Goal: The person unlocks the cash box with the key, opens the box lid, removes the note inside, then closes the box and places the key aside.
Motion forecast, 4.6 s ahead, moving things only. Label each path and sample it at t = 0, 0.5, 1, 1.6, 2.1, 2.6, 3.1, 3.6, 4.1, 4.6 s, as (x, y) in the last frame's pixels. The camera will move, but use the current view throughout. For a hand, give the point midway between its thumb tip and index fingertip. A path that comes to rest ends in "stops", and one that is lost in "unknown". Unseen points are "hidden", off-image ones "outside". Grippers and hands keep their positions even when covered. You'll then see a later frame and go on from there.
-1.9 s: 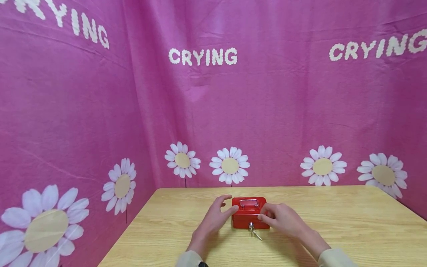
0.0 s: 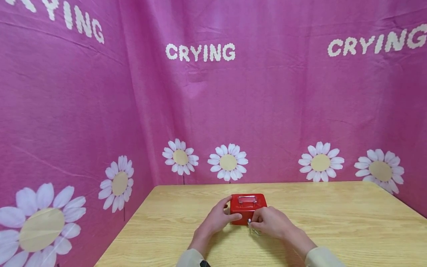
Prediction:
right hand: (252, 223) (251, 225) (252, 225) (253, 226) (254, 228) (258, 222) (258, 212) (263, 198) (265, 201) (266, 204)

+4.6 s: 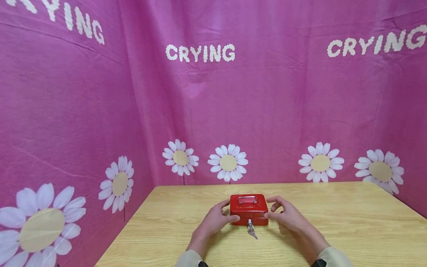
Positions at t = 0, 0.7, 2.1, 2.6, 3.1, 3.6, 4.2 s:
left hand: (237, 204) (238, 205) (237, 200) (234, 196) (234, 195) stops
right hand: (266, 204) (265, 206) (265, 205) (264, 201) (263, 199) (263, 196) (262, 196)

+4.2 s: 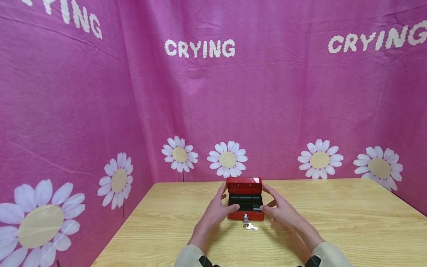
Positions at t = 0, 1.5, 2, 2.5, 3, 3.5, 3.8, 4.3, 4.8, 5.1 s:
left hand: (234, 190) (237, 193) (236, 192) (237, 195) (235, 196) (236, 197) (237, 198) stops

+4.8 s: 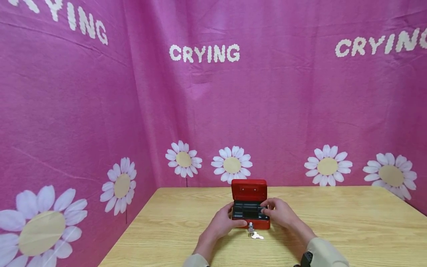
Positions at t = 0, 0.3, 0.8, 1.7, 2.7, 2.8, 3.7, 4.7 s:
black plastic coin tray: (250, 211) (251, 211) (251, 211) (250, 210) (257, 208) (259, 207) (281, 205) (291, 204)
right hand: (262, 205) (262, 206) (262, 208) (262, 207) (268, 203) (270, 203) (290, 201) (299, 200)

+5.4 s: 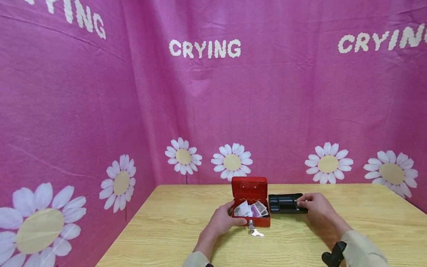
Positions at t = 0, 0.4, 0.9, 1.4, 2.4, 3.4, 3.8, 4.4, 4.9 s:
right hand: (297, 199) (299, 200) (299, 201) (285, 197) (268, 202) (253, 206) (251, 208) (250, 210) (251, 206)

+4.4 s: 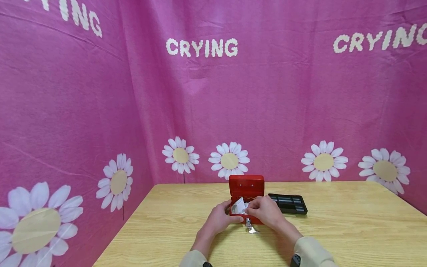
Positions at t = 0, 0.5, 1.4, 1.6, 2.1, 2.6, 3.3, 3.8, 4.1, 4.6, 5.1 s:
pale folded banknote: (240, 207) (243, 206) (250, 201) (251, 200) (260, 199) (267, 202) (276, 208) (275, 212) (275, 214) (275, 215) (280, 227)
right hand: (247, 208) (249, 204) (256, 198) (259, 197) (266, 196) (275, 199) (282, 203) (281, 206) (281, 208) (284, 212) (281, 208)

